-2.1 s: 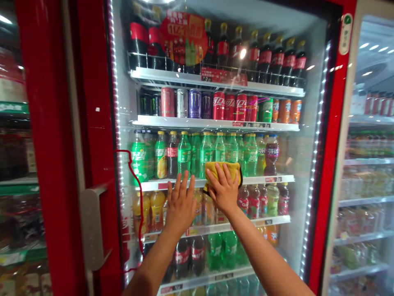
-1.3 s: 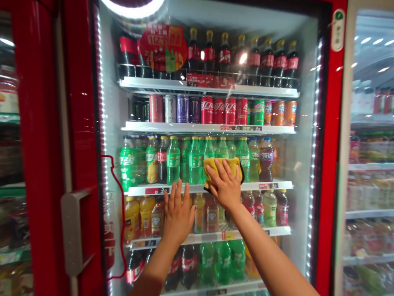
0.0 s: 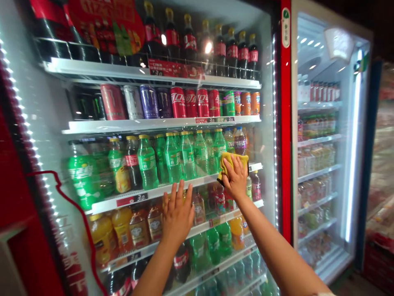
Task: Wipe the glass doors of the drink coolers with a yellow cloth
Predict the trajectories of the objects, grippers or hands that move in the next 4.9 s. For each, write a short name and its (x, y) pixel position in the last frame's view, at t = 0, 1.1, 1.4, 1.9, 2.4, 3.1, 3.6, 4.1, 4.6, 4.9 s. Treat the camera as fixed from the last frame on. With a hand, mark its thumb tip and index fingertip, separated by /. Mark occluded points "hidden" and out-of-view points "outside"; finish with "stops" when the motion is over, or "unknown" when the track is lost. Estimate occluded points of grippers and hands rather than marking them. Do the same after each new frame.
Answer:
yellow cleaning cloth: (233, 165) (245, 157) (256, 174) (264, 164) (270, 156) (269, 152) (283, 164) (283, 154) (275, 146) (280, 145)
left hand: (191, 204)/(192, 185) (222, 194)/(223, 175) (224, 197)/(225, 179) (229, 196)/(230, 179) (237, 190)/(239, 174) (245, 189)/(252, 171) (253, 187)/(258, 170) (257, 182)/(261, 165) (256, 180)/(259, 164) (248, 182)/(250, 164)
right hand: (225, 173)/(223, 160) (238, 168)/(232, 157) (247, 182)/(245, 169) (254, 172)/(253, 159) (261, 165)/(261, 152) (267, 164)/(259, 154) (279, 172)/(275, 160) (276, 159)/(275, 148) (267, 156)/(265, 145) (270, 152)/(269, 142)

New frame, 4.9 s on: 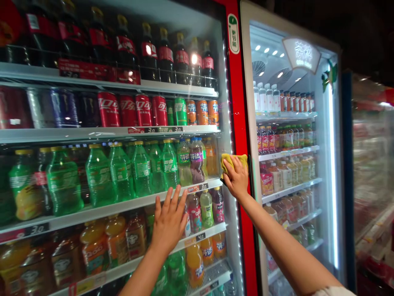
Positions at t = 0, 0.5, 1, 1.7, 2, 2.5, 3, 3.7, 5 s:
yellow cleaning cloth: (235, 164) (227, 171) (203, 173) (184, 180) (186, 165) (174, 181) (142, 187) (134, 191) (76, 202)
left hand: (189, 212)/(187, 191) (181, 218)/(179, 197) (172, 218)/(169, 196) (150, 223)/(142, 200) (130, 223)/(115, 202) (114, 221)/(94, 199) (94, 213)/(68, 191) (71, 222)/(49, 199) (3, 243)/outside
right hand: (224, 173)/(222, 161) (220, 184)/(213, 174) (196, 188)/(189, 176) (177, 196)/(167, 183) (174, 175)/(172, 159) (164, 194)/(155, 180) (133, 208)/(118, 193) (123, 210)/(105, 197) (66, 227)/(38, 216)

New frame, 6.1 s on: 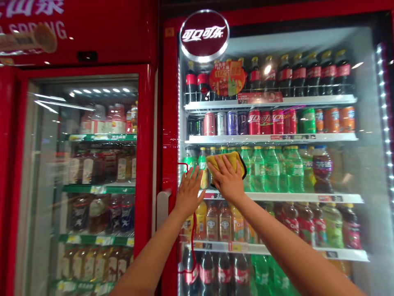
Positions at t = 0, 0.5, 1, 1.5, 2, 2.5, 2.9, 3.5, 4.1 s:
yellow cleaning cloth: (226, 165) (217, 157) (199, 156) (188, 148) (179, 148) (183, 134) (186, 131) (209, 136) (219, 142)
left hand: (204, 189)/(203, 171) (185, 183)/(186, 167) (176, 183)/(175, 168) (172, 184)/(169, 168) (172, 183)/(164, 170) (173, 183)/(166, 170) (173, 183)/(168, 169) (173, 183)/(171, 168) (181, 180)/(181, 164)
right hand: (215, 177)/(209, 164) (206, 167)/(201, 155) (190, 173)/(181, 163) (180, 163)/(169, 158) (172, 164)/(162, 162) (172, 149)/(164, 141) (175, 146)/(168, 136) (194, 149)/(190, 136) (205, 153)/(201, 140)

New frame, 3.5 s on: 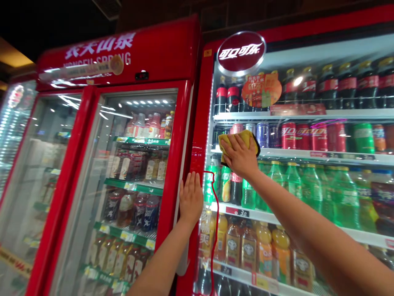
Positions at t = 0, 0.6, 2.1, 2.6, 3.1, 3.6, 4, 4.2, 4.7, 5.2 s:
yellow cleaning cloth: (239, 145) (250, 152) (289, 165) (325, 169) (373, 166) (377, 157) (367, 160) outside outside outside
left hand: (199, 188)/(198, 173) (206, 186)/(208, 171) (251, 178)/(253, 160) (268, 181)/(272, 162) (287, 181)/(294, 161) (304, 182)/(314, 162) (321, 180)/(331, 159) (327, 183)/(339, 162) (346, 184)/(365, 162) (375, 187)/outside
right hand: (223, 156)/(219, 143) (234, 161)/(231, 148) (272, 177)/(267, 161) (302, 176)/(298, 159) (339, 171)/(340, 152) (348, 166)/(345, 148) (348, 172)/(340, 155) (382, 170)/(381, 153) outside outside

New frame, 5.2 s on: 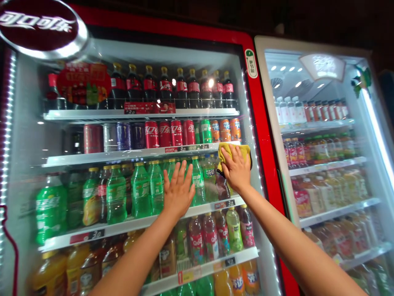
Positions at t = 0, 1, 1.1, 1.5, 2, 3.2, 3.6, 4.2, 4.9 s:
yellow cleaning cloth: (235, 156) (260, 145) (260, 134) (262, 133) (252, 137) (230, 130) (210, 147) (191, 151) (174, 140)
left hand: (193, 184)/(193, 165) (223, 178)/(225, 160) (225, 177)/(226, 158) (219, 172)/(220, 153) (210, 168)/(210, 149) (181, 168)/(178, 150) (171, 173)/(167, 155) (148, 177)/(143, 157) (115, 177)/(109, 157)
right hand: (224, 165)/(221, 150) (255, 152)/(250, 138) (254, 143)/(250, 130) (254, 138)/(251, 127) (244, 145)/(239, 135) (216, 138)/(215, 125) (205, 162)/(194, 154) (185, 166)/(174, 157) (163, 151)/(154, 145)

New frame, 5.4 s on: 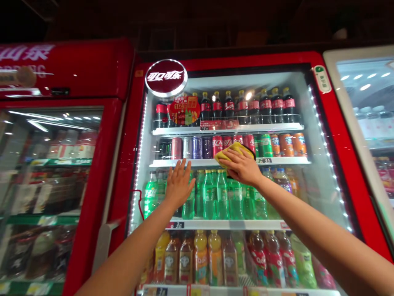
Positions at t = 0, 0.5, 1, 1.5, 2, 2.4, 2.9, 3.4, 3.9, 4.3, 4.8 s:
yellow cleaning cloth: (235, 155) (222, 162) (205, 159) (189, 152) (182, 151) (185, 149) (165, 156) (143, 160) (136, 162) (138, 141) (134, 157)
left hand: (193, 178)/(191, 162) (188, 174)/(185, 159) (180, 175)/(176, 160) (165, 180)/(161, 164) (153, 184)/(149, 167) (144, 186)/(141, 169) (137, 191)/(133, 173) (134, 196)/(130, 178) (130, 202)/(125, 184) (129, 204)/(123, 186) (125, 204)/(115, 187)
right hand: (225, 167)/(217, 159) (216, 177)/(206, 169) (198, 175)/(189, 166) (178, 165)/(173, 154) (169, 160)/(165, 148) (175, 159)/(168, 153) (158, 170)/(148, 165) (136, 171)/(126, 168) (127, 175)/(117, 172) (124, 152)/(119, 146) (123, 170)/(117, 163)

